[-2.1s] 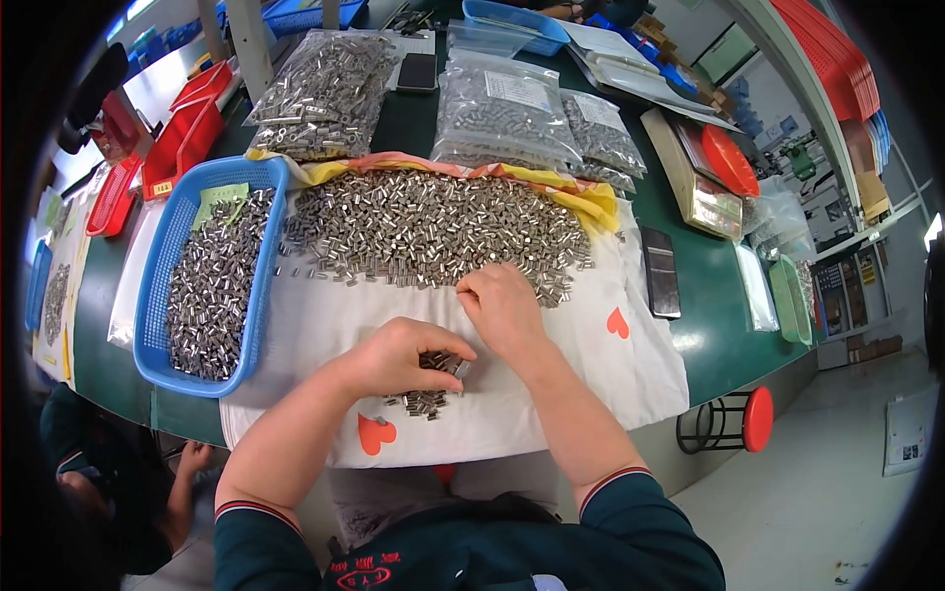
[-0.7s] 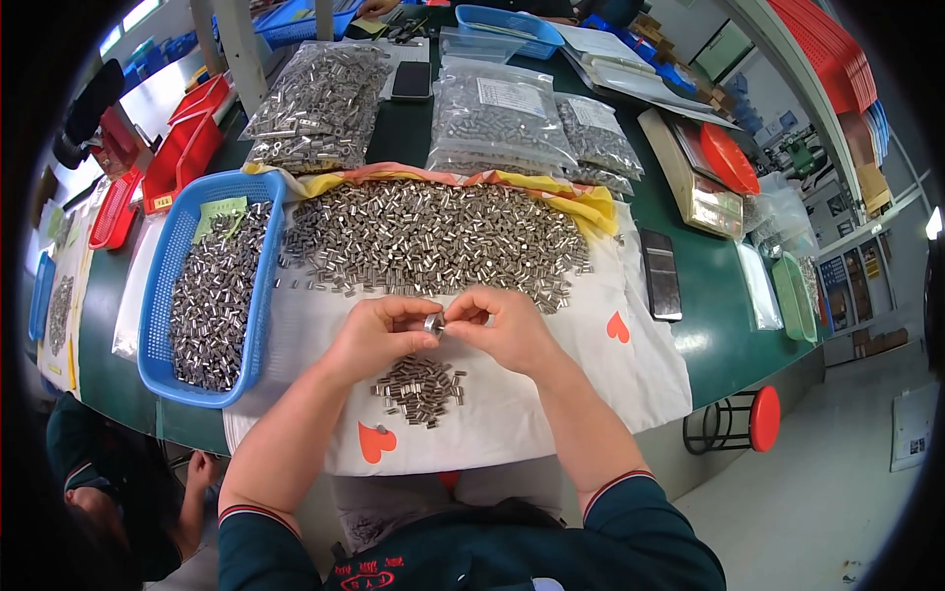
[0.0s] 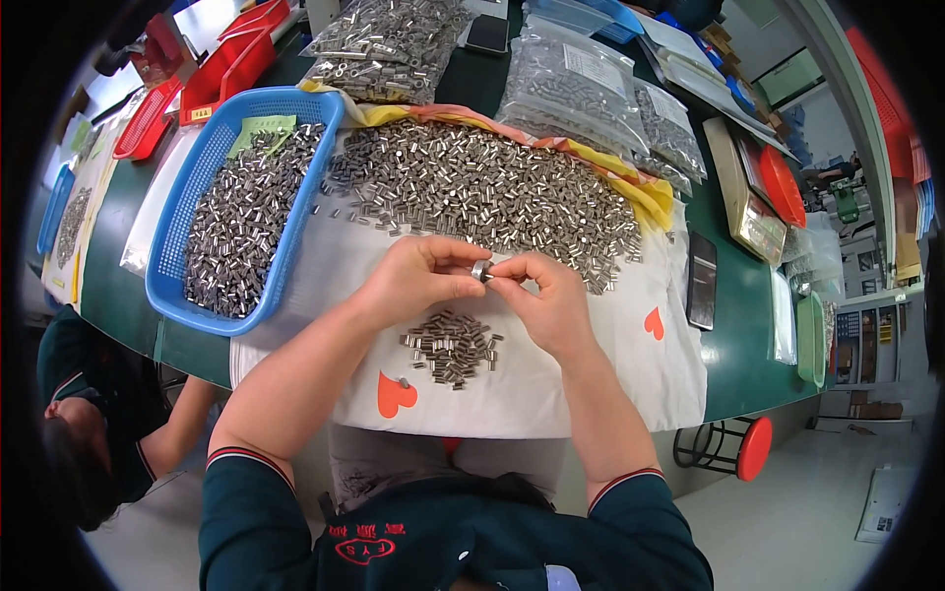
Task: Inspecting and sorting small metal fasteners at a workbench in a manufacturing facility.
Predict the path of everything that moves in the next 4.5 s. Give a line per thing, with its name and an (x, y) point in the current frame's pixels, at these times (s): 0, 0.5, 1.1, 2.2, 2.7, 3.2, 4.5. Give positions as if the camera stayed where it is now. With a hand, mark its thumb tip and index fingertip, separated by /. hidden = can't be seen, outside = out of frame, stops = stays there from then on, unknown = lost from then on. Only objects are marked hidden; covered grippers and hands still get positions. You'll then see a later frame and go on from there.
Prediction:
round metal ring gauge: (480, 270) (482, 269) (481, 269) (462, 267) (484, 306) (496, 340) (474, 280)
left hand: (480, 285)/(486, 255) (483, 287)/(490, 257) (475, 277)/(482, 248) (459, 281)/(467, 253) (480, 323)/(490, 297) (482, 359)/(499, 332) (471, 296)/(482, 267)
right hand: (496, 285)/(497, 274) (496, 282)/(498, 273) (510, 279)/(511, 272) (657, 231)/(655, 223) (623, 270)/(624, 257) (564, 282)/(567, 281) (494, 296)/(497, 283)

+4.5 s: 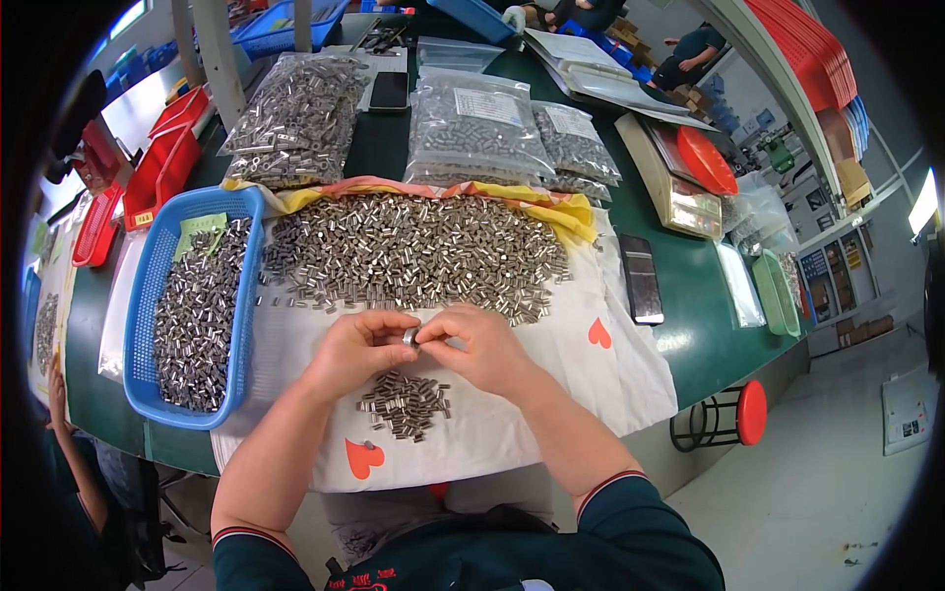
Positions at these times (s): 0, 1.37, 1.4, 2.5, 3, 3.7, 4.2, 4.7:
round metal ring gauge: (411, 337) (418, 323) (418, 324) (432, 356) (422, 329) (443, 366) (430, 343) (421, 327)
left hand: (410, 352)/(415, 323) (417, 339)/(421, 307) (417, 340)/(421, 308) (431, 377)/(436, 347) (422, 346)/(425, 314) (440, 386)/(445, 351) (430, 364)/(436, 332) (422, 346)/(425, 313)
right hand: (430, 348)/(430, 336) (435, 334)/(431, 323) (434, 335)/(431, 323) (470, 312)/(473, 309) (439, 336)/(437, 328) (463, 311)/(464, 303) (453, 312)/(456, 307) (437, 337)/(436, 329)

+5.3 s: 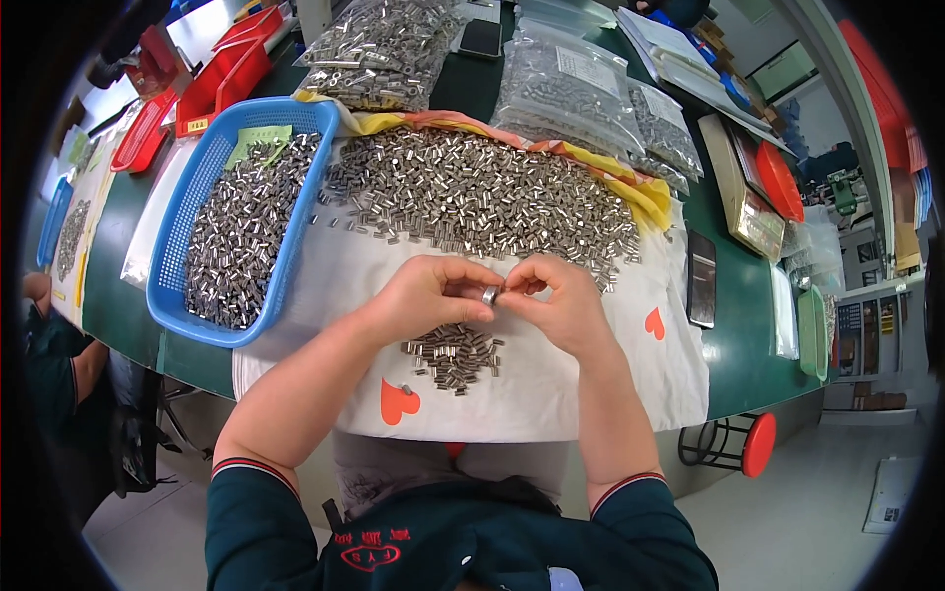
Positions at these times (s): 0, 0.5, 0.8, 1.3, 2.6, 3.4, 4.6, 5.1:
round metal ring gauge: (490, 295) (489, 310) (481, 283) (478, 280) (485, 286) (482, 288) (482, 278) (483, 276)
left hand: (489, 315)/(499, 285) (483, 334)/(496, 304) (478, 304)/(489, 271) (475, 296)/(483, 264) (481, 306)/(492, 276) (481, 303)/(489, 271) (480, 293)/(488, 264) (481, 291)/(484, 263)
right hand: (511, 295)/(512, 280) (531, 270)/(531, 265) (524, 273)/(523, 267) (499, 289)/(500, 282) (516, 271)/(515, 265) (500, 298)/(502, 289) (505, 287)/(501, 277) (500, 289)/(502, 281)

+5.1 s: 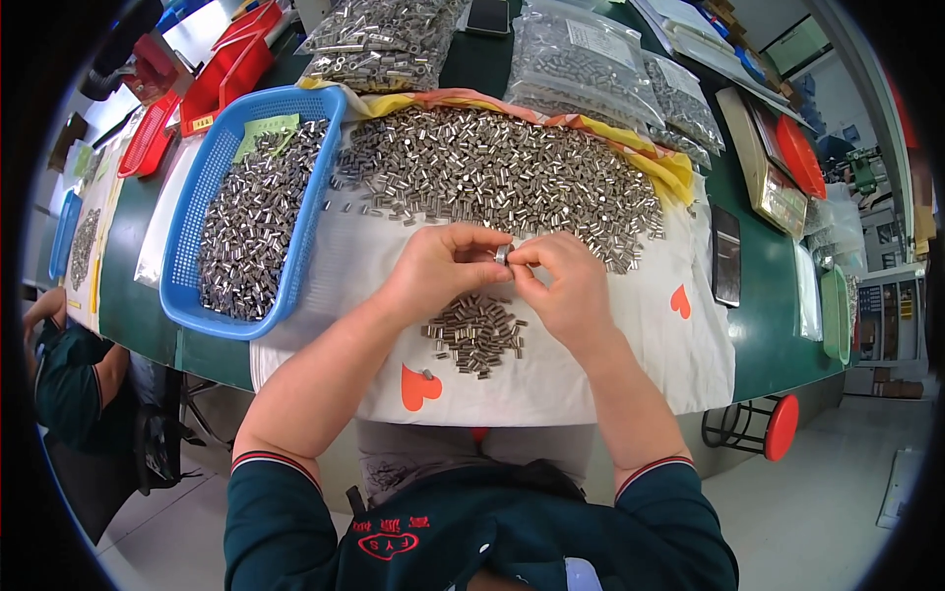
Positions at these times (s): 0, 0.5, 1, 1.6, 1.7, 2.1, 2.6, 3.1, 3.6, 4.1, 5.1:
round metal ring gauge: (503, 256) (517, 297) (512, 276) (508, 262) (505, 261) (504, 251) (508, 259) (520, 307) (507, 271) (504, 256) (508, 289)
left hand: (502, 271)/(504, 243) (513, 321)/(524, 288) (508, 297)/(519, 266) (503, 281)/(513, 249) (502, 281)/(512, 249) (502, 267)/(508, 236) (504, 280)/(507, 248) (514, 331)/(524, 294) (507, 289)/(517, 258) (502, 273)/(508, 243) (505, 307)/(516, 275)
right hand: (521, 269)/(523, 260) (549, 238)/(550, 230) (541, 246)/(542, 243) (551, 247)/(544, 241) (550, 248)/(543, 242) (528, 261)/(525, 253) (520, 273)/(524, 265) (531, 249)/(537, 244) (528, 249)/(533, 247) (518, 269)/(522, 263) (529, 283)/(536, 273)

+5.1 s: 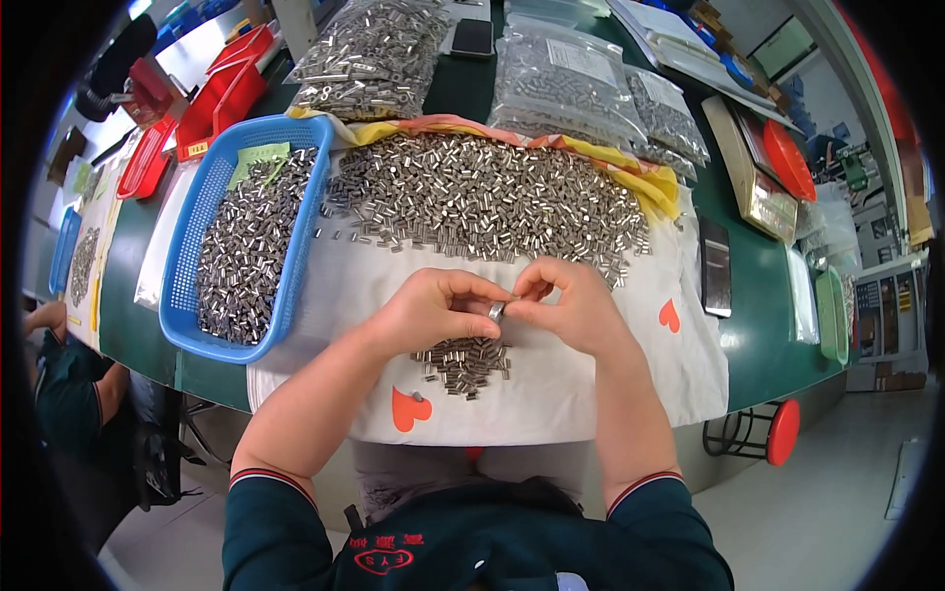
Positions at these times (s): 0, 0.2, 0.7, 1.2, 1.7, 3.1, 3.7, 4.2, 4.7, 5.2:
round metal ring gauge: (496, 310) (488, 306) (471, 279) (464, 291) (476, 334) (448, 307) (445, 300) (496, 335) (482, 353) (525, 336)
left hand: (493, 329)/(504, 296) (484, 328)/(495, 295) (468, 294)/(456, 265) (457, 309)/(451, 285) (470, 350)/(492, 324) (450, 328)/(448, 284) (409, 294)/(438, 278) (464, 316)/(498, 312) (461, 318)/(487, 327) (500, 343)/(513, 342)
right hand: (516, 304)/(523, 294) (523, 292)/(529, 280) (510, 282)/(507, 267) (494, 299)/(487, 283) (491, 286)/(484, 281) (480, 312)/(476, 306) (489, 326)/(475, 283) (504, 356)/(485, 320) (490, 375)/(473, 339) (519, 360)/(531, 332)

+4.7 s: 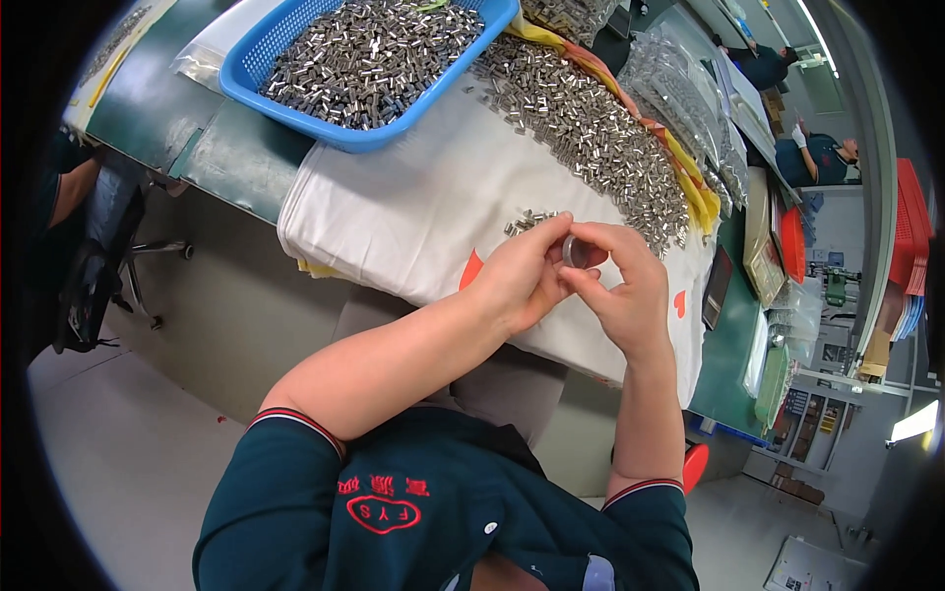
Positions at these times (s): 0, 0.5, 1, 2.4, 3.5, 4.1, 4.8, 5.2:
round metal ring gauge: (574, 251) (621, 252) (599, 261) hidden hidden hidden hidden hidden
handful of small metal fasteners: hidden hidden hidden (547, 246) (527, 250) (537, 256) (545, 147) hidden
left hand: (566, 214)/(587, 231) (599, 247)/(604, 253) (585, 256)/(588, 256) (480, 348)/(496, 336) (445, 178)/(452, 169) (456, 185)/(459, 177) (472, 202)/(475, 195) (484, 206)/(484, 199)
right hand: (572, 274)/(580, 234) (606, 270)/(627, 250) (591, 284)/(611, 268) (495, 374)/(505, 348) (513, 273)/(527, 253) (524, 263)/(534, 259) (527, 111)/(524, 134) (385, 10)/(391, 16)

